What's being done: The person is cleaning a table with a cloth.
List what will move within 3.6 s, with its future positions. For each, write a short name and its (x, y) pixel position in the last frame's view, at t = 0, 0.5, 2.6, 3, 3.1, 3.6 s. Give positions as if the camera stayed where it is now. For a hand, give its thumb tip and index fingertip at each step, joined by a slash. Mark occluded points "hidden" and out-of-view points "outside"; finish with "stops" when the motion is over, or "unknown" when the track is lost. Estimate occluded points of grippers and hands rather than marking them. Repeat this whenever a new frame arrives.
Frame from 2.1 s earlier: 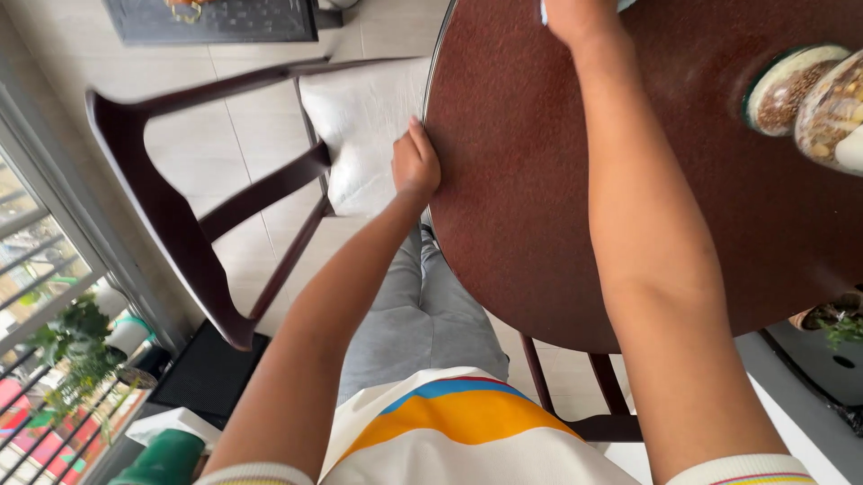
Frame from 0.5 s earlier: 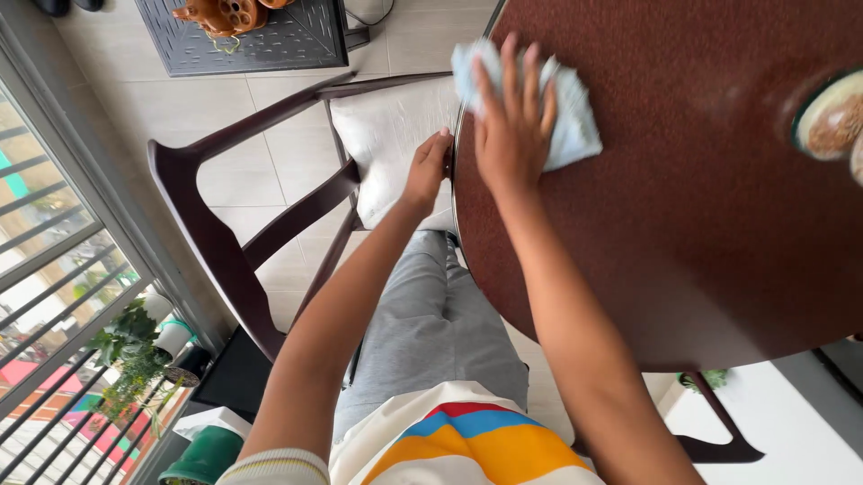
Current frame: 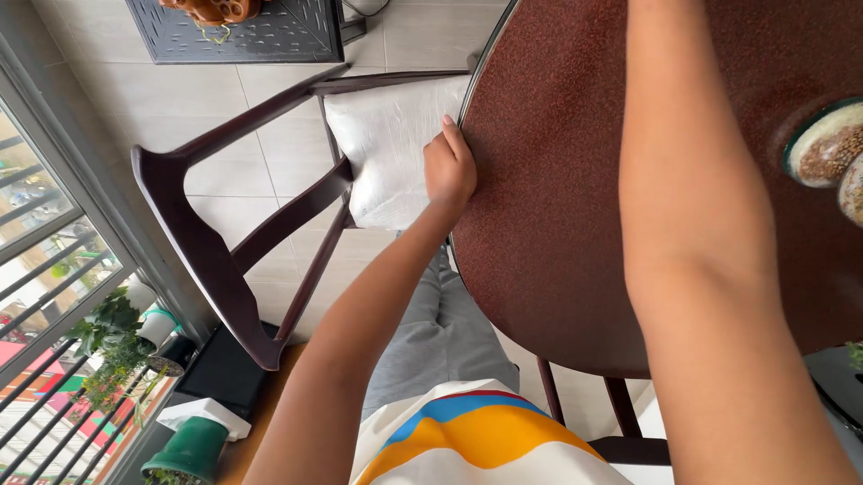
light blue cloth: hidden hidden hidden (703, 30) (669, 73) (589, 326)
left hand: (449, 117)/(464, 154) (437, 85)/(454, 108) (436, 85)/(448, 124) (437, 74)/(447, 105) (436, 74)/(448, 105) (433, 63)/(441, 86)

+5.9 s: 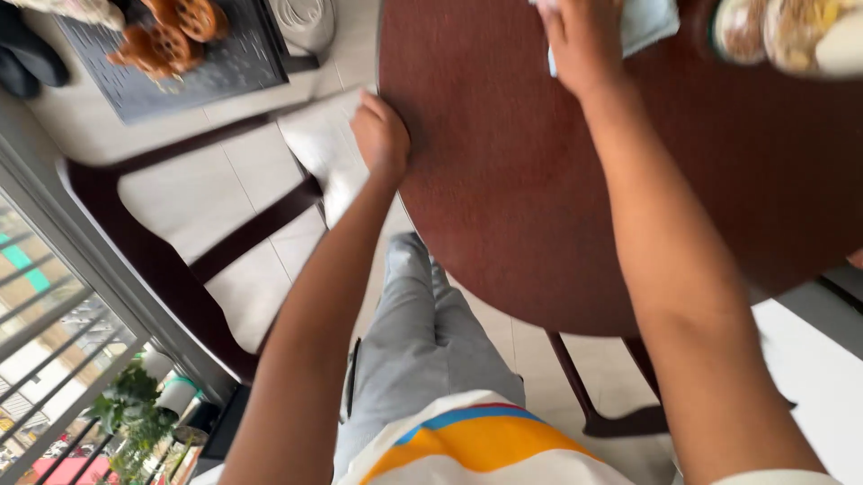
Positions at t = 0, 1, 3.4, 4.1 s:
left hand: (363, 92)/(381, 114) (345, 85)/(368, 104) (361, 81)/(385, 109) (346, 73)/(369, 89)

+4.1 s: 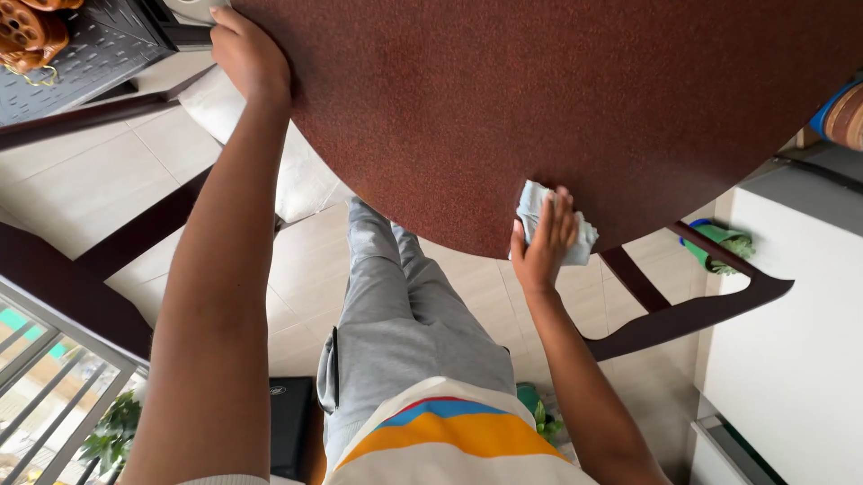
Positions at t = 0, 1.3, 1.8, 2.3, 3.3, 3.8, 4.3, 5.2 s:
light blue cloth: (556, 225) hidden hidden outside (533, 252) (563, 196) (592, 187) (615, 189)
left hand: (215, 8)/(256, 30) (226, 24)/(271, 63) (237, 1)/(277, 48) (228, 1)/(272, 43) (312, 284)/(301, 280) (368, 286)/(360, 270) (349, 280)/(342, 262) (555, 188)/(552, 160)

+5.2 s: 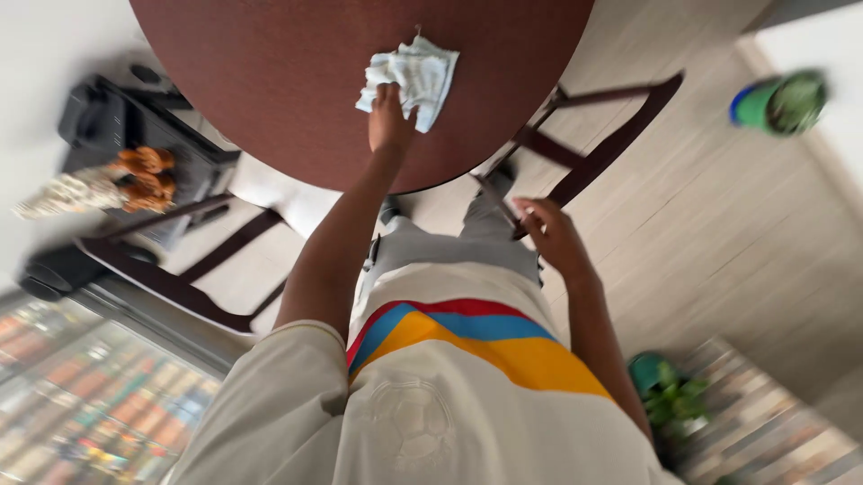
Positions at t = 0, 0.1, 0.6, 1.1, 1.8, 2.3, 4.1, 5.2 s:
light blue cloth: (410, 81) (412, 82) (486, 128) (480, 115) hidden hidden outside outside
left hand: (416, 110)/(402, 94) (418, 107)/(400, 84) (462, 156)/(476, 130) (401, 180)/(365, 205) (417, 164)/(388, 200) (417, 164)/(385, 203) (416, 169)/(381, 204) (411, 170)/(376, 204)
right hand: (525, 213)/(517, 200) (539, 210)/(530, 197) (537, 157)/(526, 139) (468, 153)/(465, 114) unknown

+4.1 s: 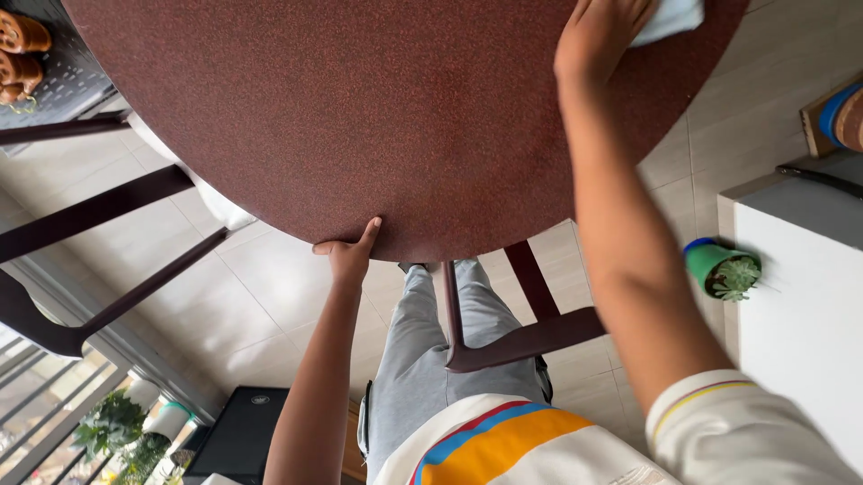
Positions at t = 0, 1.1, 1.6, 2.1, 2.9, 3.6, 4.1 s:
light blue cloth: (663, 19) (635, 74) hidden hidden (488, 196) hidden hidden
left hand: (377, 221)/(321, 237) (371, 221)/(314, 235) (374, 226)/(315, 248) (375, 212)/(312, 227) (368, 214)/(312, 222) (372, 232)/(297, 242) (380, 228)/(334, 128)
right hand: outside (590, 74)/(618, 43) unknown

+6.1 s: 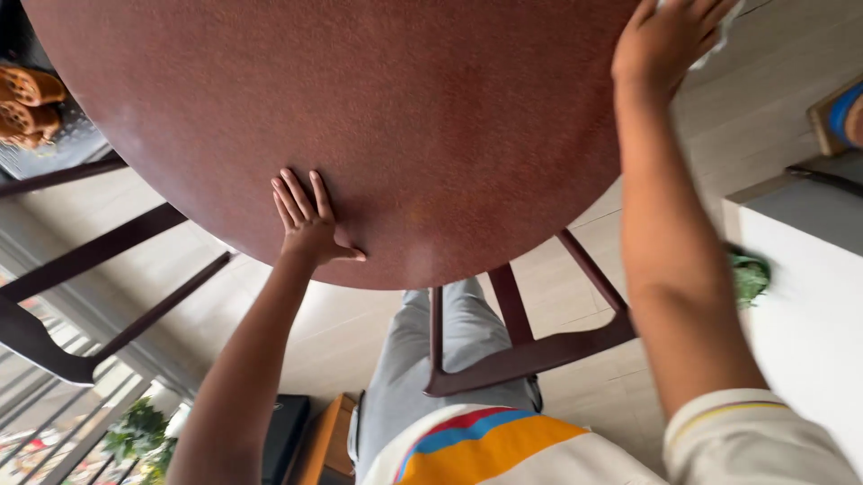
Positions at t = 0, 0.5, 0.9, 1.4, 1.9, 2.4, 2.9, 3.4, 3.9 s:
light blue cloth: hidden (475, 225) (395, 272) (375, 398) (601, 457) (783, 448) (849, 321) outside outside
left hand: (365, 264)/(310, 176) (365, 261)/(313, 197) (357, 342)/(325, 320) (339, 426)/(363, 398) (566, 477)/(557, 402) (755, 458)/(729, 398) (820, 315)/(776, 274) (842, 173)/(806, 157) outside/(838, 16)

